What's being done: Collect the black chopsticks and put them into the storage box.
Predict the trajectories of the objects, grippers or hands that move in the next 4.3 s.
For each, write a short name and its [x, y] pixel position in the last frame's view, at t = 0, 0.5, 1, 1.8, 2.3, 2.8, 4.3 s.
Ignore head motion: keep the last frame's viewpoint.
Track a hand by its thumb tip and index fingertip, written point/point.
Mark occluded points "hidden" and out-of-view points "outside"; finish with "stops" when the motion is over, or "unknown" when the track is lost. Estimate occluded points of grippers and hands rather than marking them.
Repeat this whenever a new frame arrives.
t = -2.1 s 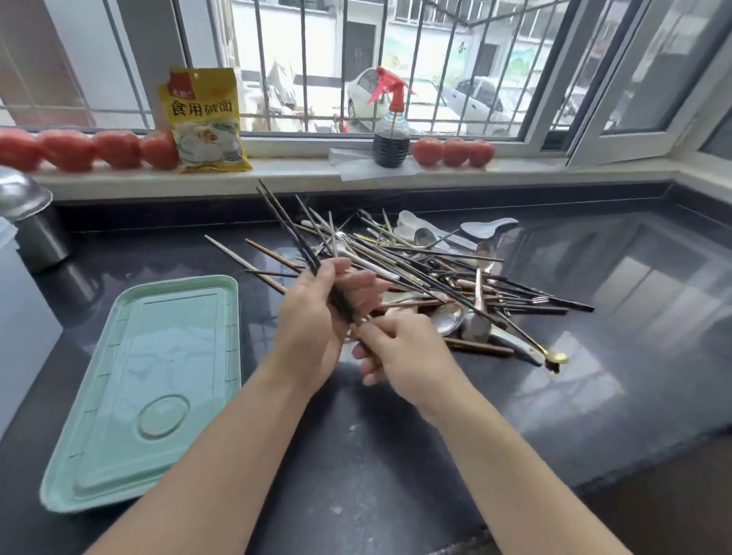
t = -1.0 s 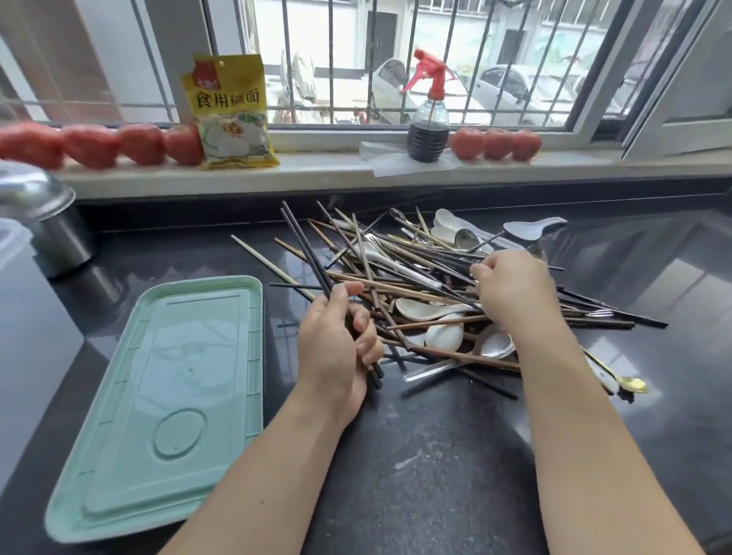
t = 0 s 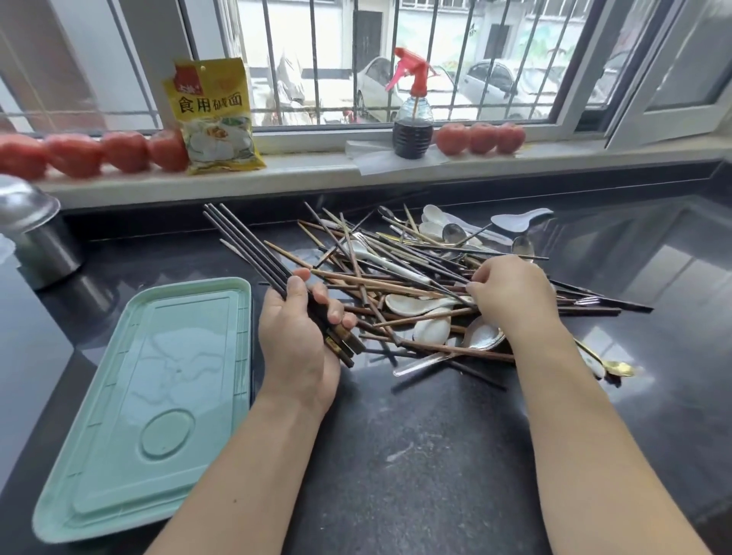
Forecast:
bundle of black chopsticks: [286, 284] [293, 283] [370, 296] [297, 259] [278, 259] [264, 256] [263, 262]
pair of black chopsticks: [440, 266] [440, 227] [418, 290] hidden hidden hidden hidden
black chopstick: hidden hidden hidden hidden [438, 267] [433, 229] [410, 229]
left hand: [295, 278]/[310, 274] [303, 279]/[319, 272] [384, 298]/[404, 311] [329, 262]/[323, 288] [304, 256]/[312, 282] [290, 255]/[302, 285] [289, 262]/[303, 287]
right hand: [474, 282]/[472, 284] [491, 255]/[483, 265] [432, 253]/[401, 241] [480, 254]/[458, 230] [441, 274]/[449, 297] [467, 248]/[469, 269] [442, 246]/[437, 253]

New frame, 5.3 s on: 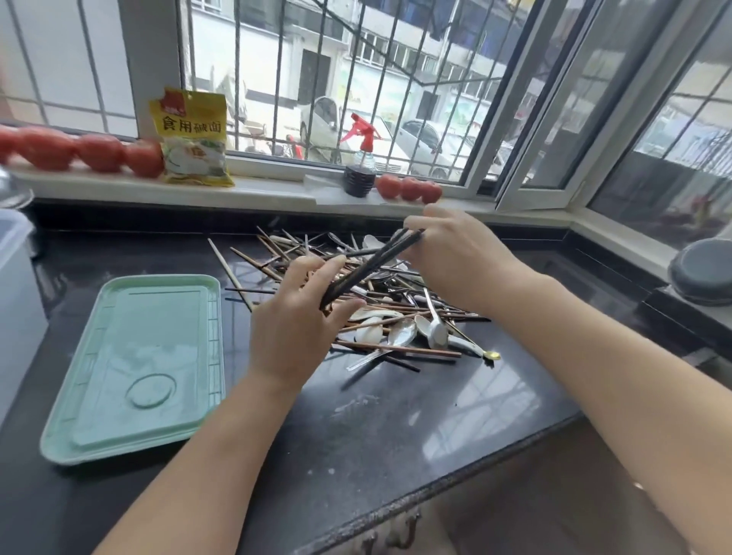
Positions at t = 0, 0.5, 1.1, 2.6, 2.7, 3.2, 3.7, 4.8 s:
bundle of black chopsticks: [337, 288] [296, 272] [261, 269] [228, 267] [227, 274] [293, 282] [194, 294] [241, 291]
black chopstick: hidden hidden hidden [341, 275] [341, 257] [351, 284] hidden hidden
left hand: [359, 299]/[336, 261] [298, 277]/[288, 310] [284, 265]/[272, 301] [262, 274]/[280, 266] [260, 274]/[272, 265] [324, 289]/[340, 286] [225, 276]/[230, 284] [264, 273]/[269, 269]
right hand: [412, 248]/[406, 262] [375, 192]/[373, 190] [426, 264]/[421, 269] [373, 284]/[378, 295] [382, 248]/[383, 261] [355, 193]/[355, 203] [271, 257]/[259, 258] [305, 313]/[294, 308]

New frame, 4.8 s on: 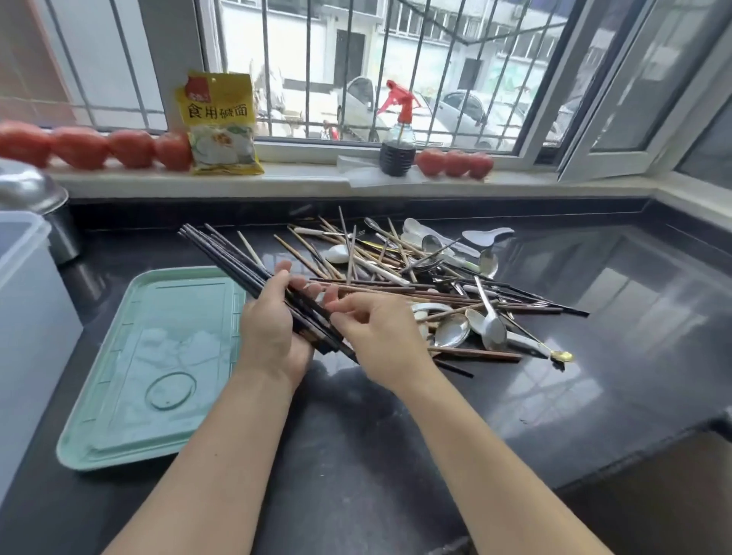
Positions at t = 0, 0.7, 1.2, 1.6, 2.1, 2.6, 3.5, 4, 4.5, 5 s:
bundle of black chopsticks: [265, 288] [310, 267] [353, 275] [351, 276] [328, 275] [273, 258] [261, 264] [258, 270] [250, 271] [250, 259]
black chopstick: [540, 301] [540, 301] [500, 286] [490, 282] [511, 170] [358, 233] hidden hidden hidden hidden
brown wooden chopstick: hidden hidden hidden hidden hidden hidden [430, 317] [398, 357] [415, 365] [415, 365]
left hand: [290, 267]/[296, 262] [337, 291]/[342, 294] [381, 299]/[391, 309] [379, 300]/[387, 307] [364, 293]/[371, 302] [309, 275]/[320, 280] [297, 279]/[299, 278] [291, 278]/[290, 273] [282, 276]/[282, 273] [280, 272]/[283, 268]
right hand: [337, 311]/[325, 306] [431, 299]/[420, 292] [522, 290]/[517, 285] [531, 295]/[526, 293] [534, 229]/[523, 228] [323, 302]/[312, 295] [323, 331]/[306, 300] [351, 311]/[353, 284] [460, 280]/[436, 270] [452, 259]/[428, 256]

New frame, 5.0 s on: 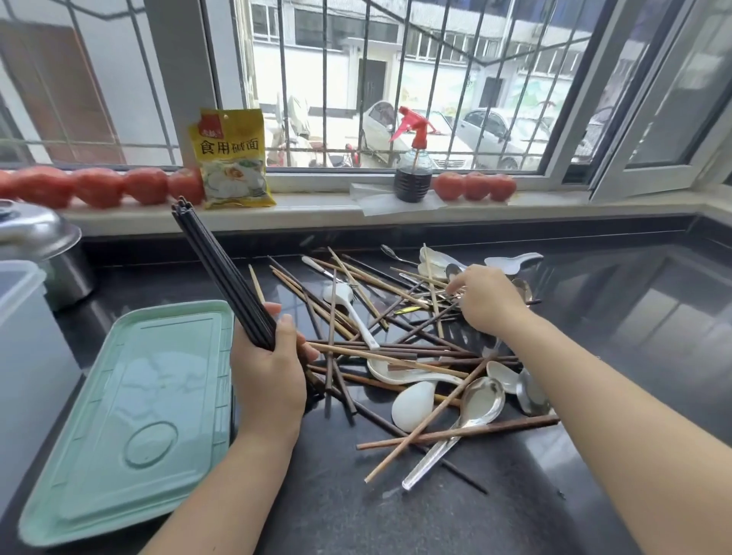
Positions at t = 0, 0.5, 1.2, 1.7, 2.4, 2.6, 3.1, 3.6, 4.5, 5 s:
bundle of black chopsticks: [247, 303] [245, 302] [249, 299] [268, 308] [294, 324] [281, 322] [275, 322] stops
light wooden chopstick: hidden hidden [360, 279] [366, 272] [376, 435] stops
left hand: [281, 315]/[282, 312] [280, 313]/[282, 308] [284, 316]/[284, 309] [310, 328]/[310, 326] [328, 331]/[331, 336] [318, 341]/[315, 330] [311, 335]/[307, 327] [313, 330]/[306, 325] stops
right hand: [472, 293]/[446, 289] [413, 278]/[423, 297] [386, 269]/[390, 268] [389, 209]/[384, 206] [371, 321]/[345, 272] [443, 311]/[448, 291] [451, 303]/[455, 299] [468, 295]/[454, 289] [522, 294]/[502, 292] [501, 320]/[508, 317]

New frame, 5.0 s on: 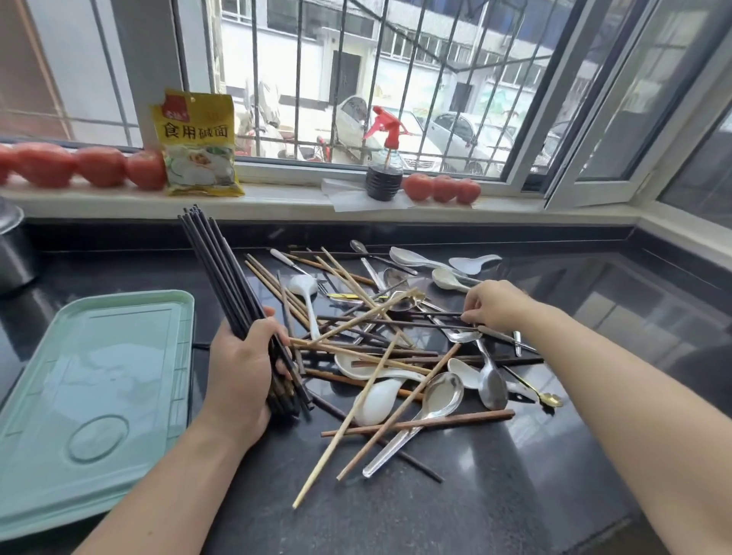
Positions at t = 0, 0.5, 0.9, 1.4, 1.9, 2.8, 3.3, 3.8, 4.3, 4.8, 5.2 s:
bundle of black chopsticks: [242, 311] [199, 298] [159, 311] [156, 310] [170, 311] [41, 439] hidden hidden outside outside outside
light wooden chopstick: [347, 420] [347, 420] [382, 349] hidden hidden hidden hidden hidden hidden hidden hidden
brown wooden chopstick: [398, 412] [422, 378] [438, 356] hidden hidden hidden hidden hidden hidden hidden hidden
left hand: [279, 325]/[273, 314] [239, 317]/[237, 305] [204, 321]/[200, 320] [200, 319]/[195, 310] [214, 326]/[211, 315] [131, 471]/[115, 514] unknown
right hand: [462, 316]/[468, 314] [341, 492]/[309, 442] [348, 377]/[337, 363] [277, 364]/[238, 339] [313, 360]/[314, 355] [282, 416]/[269, 400] unknown

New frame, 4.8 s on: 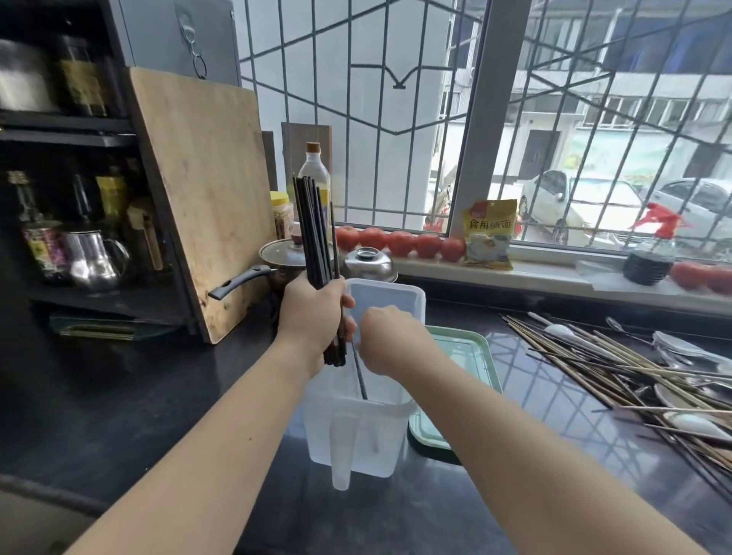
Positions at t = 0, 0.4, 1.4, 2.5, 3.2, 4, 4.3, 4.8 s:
bundle of black chopsticks: [321, 272] [344, 282] [326, 274] [312, 271] [316, 262] [338, 271] [341, 269] [320, 268]
black chopstick: hidden [372, 268] [356, 372] stops
black chopstick: hidden hidden hidden hidden [392, 281] [365, 374] stops
black chopstick: hidden hidden hidden hidden hidden hidden [371, 270] [368, 348]
left hand: [339, 284]/[341, 288] [368, 296]/[372, 296] [346, 287]/[352, 284] [332, 277]/[333, 283] [331, 275]/[336, 280] [357, 282]/[361, 288] [361, 285]/[366, 288] [332, 276]/[340, 293]
right hand: [375, 340]/[377, 341] [364, 268]/[356, 293] [366, 266]/[350, 286] [373, 315]/[371, 324] [398, 271]/[385, 282] [368, 267]/[351, 286] [367, 271]/[357, 283] [376, 339]/[376, 342]

